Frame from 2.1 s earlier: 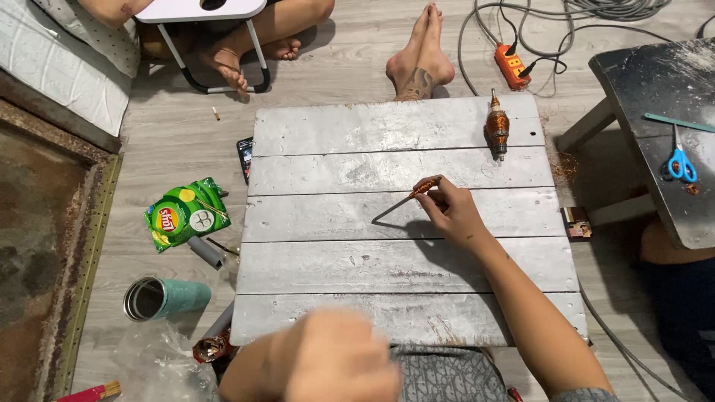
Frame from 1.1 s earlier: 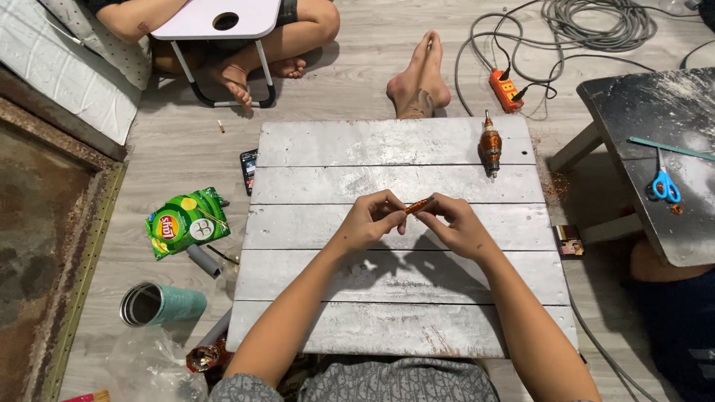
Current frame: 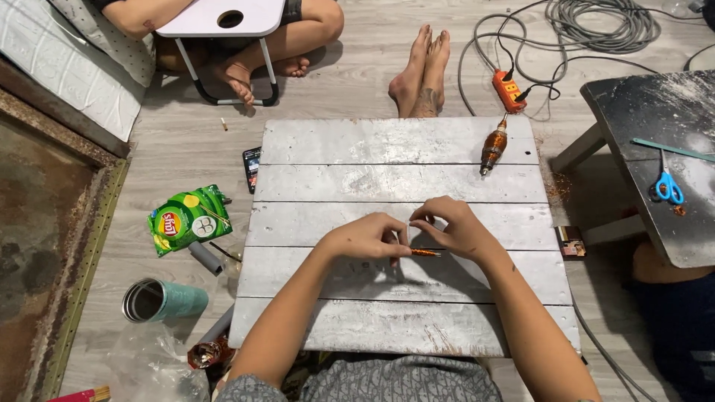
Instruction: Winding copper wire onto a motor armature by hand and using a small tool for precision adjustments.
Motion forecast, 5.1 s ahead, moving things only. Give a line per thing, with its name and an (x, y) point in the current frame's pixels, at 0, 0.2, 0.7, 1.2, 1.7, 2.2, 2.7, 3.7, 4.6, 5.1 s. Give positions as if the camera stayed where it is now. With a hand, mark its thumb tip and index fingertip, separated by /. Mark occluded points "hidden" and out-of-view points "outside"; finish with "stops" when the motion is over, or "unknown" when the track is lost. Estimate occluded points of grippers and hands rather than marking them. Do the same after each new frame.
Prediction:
thin metal rod wound with copper wire: (411, 251) (399, 223) (407, 255) (374, 195) (394, 226) (394, 214) (369, 196) (373, 234) (376, 245) (376, 249)
left hand: (407, 251)/(401, 256) (396, 224)/(392, 226) (403, 261)/(399, 262) (374, 202)/(373, 204) (390, 230)/(387, 236) (381, 214)/(388, 219) (360, 199)/(365, 211) (362, 239)/(360, 251) (366, 248)/(361, 262) (368, 251)/(361, 267)
right hand: (417, 222)/(414, 221) (405, 228)/(404, 227) (410, 219)/(407, 217) (403, 217)/(394, 217) (406, 206)/(402, 209) (403, 216)/(399, 220) (390, 237)/(385, 238) (388, 254)/(385, 258) (395, 239)/(386, 243) (394, 259)/(388, 263)

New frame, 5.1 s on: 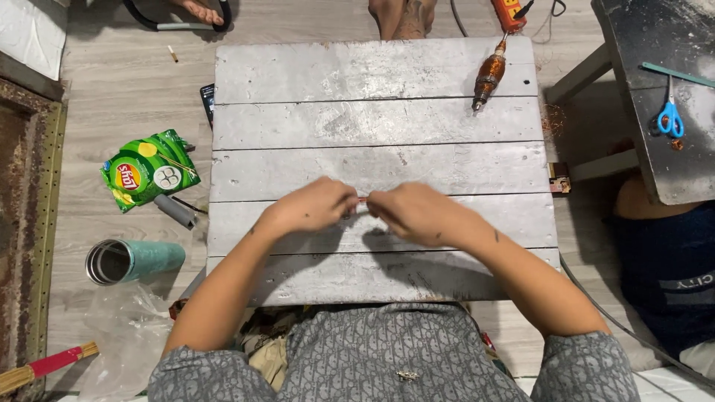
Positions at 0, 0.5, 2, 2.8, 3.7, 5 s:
thin metal rod wound with copper wire: (361, 200) (358, 209) (358, 188) (364, 209) (376, 183) (375, 171)
left hand: (353, 203)/(346, 220) (337, 213)/(334, 228) (347, 191)/(347, 202) (353, 207)/(357, 227) (365, 187)/(374, 190) (366, 174)/(367, 188)
right hand: (382, 211)/(375, 215) (379, 214)/(375, 226) (385, 203)/(375, 209) (383, 197)/(376, 206) (385, 199)/(386, 203) (382, 187)/(390, 199)

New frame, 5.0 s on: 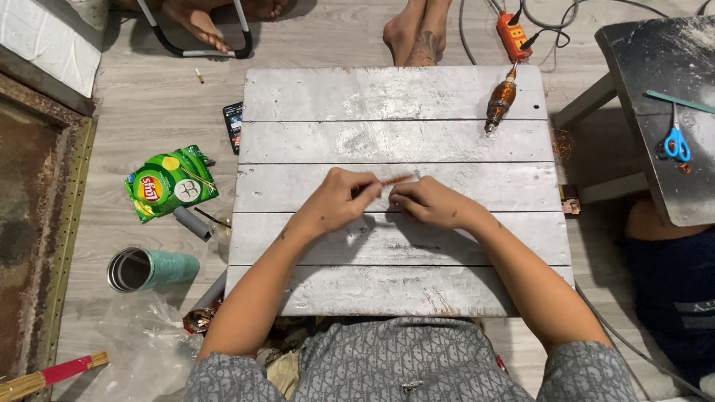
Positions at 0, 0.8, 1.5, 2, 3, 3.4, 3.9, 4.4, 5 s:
thin metal rod wound with copper wire: (385, 183) (395, 228) (378, 193) (382, 193) (371, 191) (375, 224) (379, 186) (377, 185) (363, 194)
left hand: (378, 186)/(378, 200) (383, 228)/(384, 238) (368, 202)/(368, 218) (374, 198)/(372, 213) (364, 197)/(362, 209) (365, 223)/(358, 244) (370, 188)/(368, 213) (284, 128)/(298, 115) (256, 147)/(232, 125)
right hand: (392, 199)/(400, 211) (408, 189)/(411, 202) (398, 208)/(388, 210) (400, 205)/(393, 210) (392, 214)/(383, 213) (394, 205)/(371, 190) (399, 186)/(375, 178) (409, 190)/(396, 182) (387, 195)/(388, 188)

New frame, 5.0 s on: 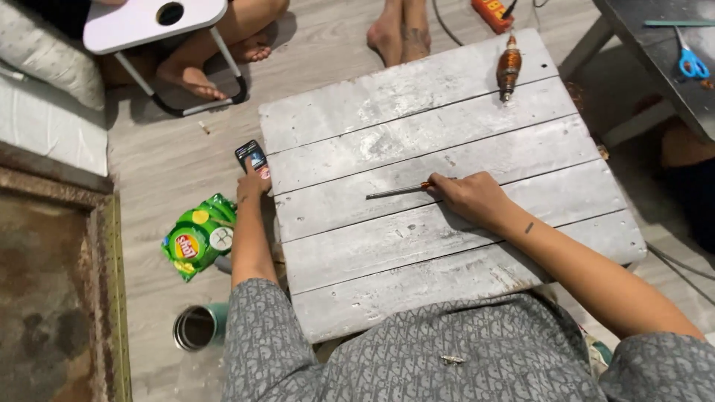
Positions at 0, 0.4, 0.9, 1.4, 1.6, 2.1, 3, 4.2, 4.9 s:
thin metal rod wound with copper wire: (409, 190) (408, 195) (422, 198) (436, 161) (447, 153) (422, 141) (369, 131) (433, 163) (445, 157)
left hand: (274, 174)/(246, 158) (257, 171)/(238, 163) (261, 165)/(228, 167) (435, 173)/(437, 170) (446, 159)/(453, 142) (420, 151)/(426, 136) (369, 136)/(381, 128) (445, 175)/(436, 156) (438, 162)/(445, 162)
right hand: (433, 185)/(433, 178) (431, 191)/(430, 183) (441, 195)/(439, 188) (455, 155)/(433, 148) (461, 150)/(439, 144) (457, 162)/(455, 119) (460, 152)/(453, 156) (454, 163)/(447, 170) (462, 167)/(451, 173)

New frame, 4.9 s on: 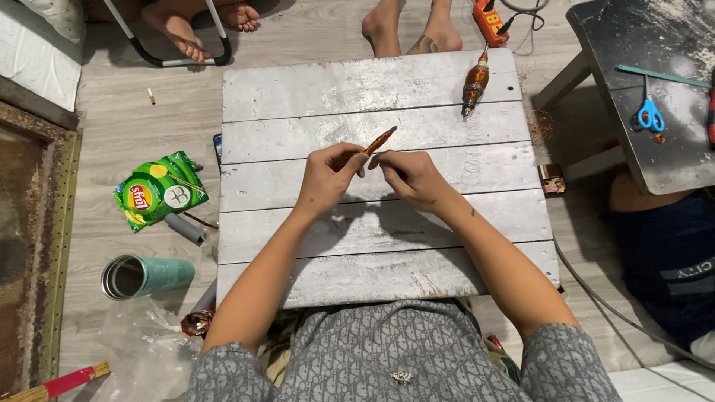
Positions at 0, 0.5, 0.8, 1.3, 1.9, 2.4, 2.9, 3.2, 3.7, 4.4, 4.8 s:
thin metal rod wound with copper wire: (371, 148) (378, 201) (359, 149) (371, 161) (372, 160) (373, 159) (375, 170) (374, 180) (361, 206) (378, 218) (389, 217)
black smartphone with lit screen: (218, 148) (218, 148) (218, 148) (218, 148) (218, 148) (218, 148) (218, 148) (218, 148) (218, 148) (195, 136) (106, 61)
left hand: (363, 152)/(371, 154) (369, 202)/(364, 205) (350, 158)/(351, 156) (362, 165)/(371, 174) (363, 165)/(367, 176) (366, 165)/(361, 185) (370, 166)/(352, 200) (365, 173)/(348, 206) (208, 110)/(192, 102) (213, 153)/(199, 129) (148, 99)/(95, 35)
right hand: (384, 162)/(374, 166) (389, 168)/(385, 172) (378, 172)/(377, 178) (387, 167)/(390, 172) (388, 168)/(384, 173) (392, 168)/(381, 170) (381, 193)/(374, 169) (372, 187)/(376, 188) (357, 204)/(387, 220) (388, 212)/(386, 209) (401, 213)/(395, 212)

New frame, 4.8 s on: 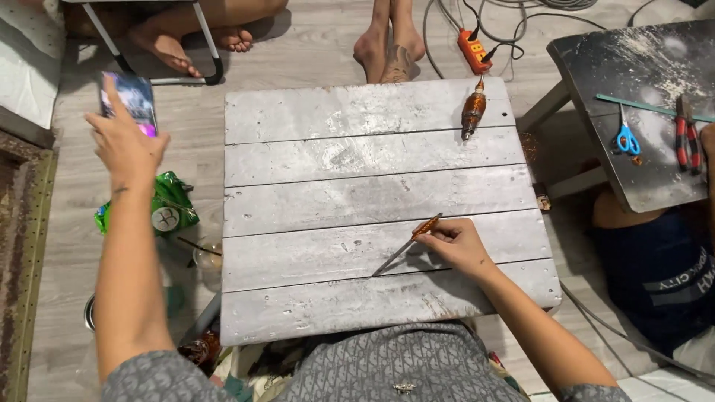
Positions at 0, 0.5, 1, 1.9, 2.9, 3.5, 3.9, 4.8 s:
thin metal rod wound with copper wire: (409, 243) (424, 280) (458, 290) (486, 244) (392, 239) (390, 241) (388, 234) (396, 175)
black smartphone with lit screen: (130, 106) (444, 108) (567, 174) (592, 190) (553, 184) (546, 182) (559, 195) (616, 231)
left hand: (155, 136)/(105, 77) (401, 157)/(400, 111) (543, 207)/(551, 161) (504, 256)/(493, 234) (397, 244)/(402, 228) (399, 246)/(403, 228) (395, 239)/(396, 224) (397, 177)/(393, 171)
right hand: (420, 239)/(414, 238) (433, 278)/(431, 282) (458, 299)/(457, 297) (479, 254)/(474, 248) (514, 189)/(557, 163) (504, 190)/(564, 155) (532, 229)/(572, 170) (600, 252)/(637, 204)

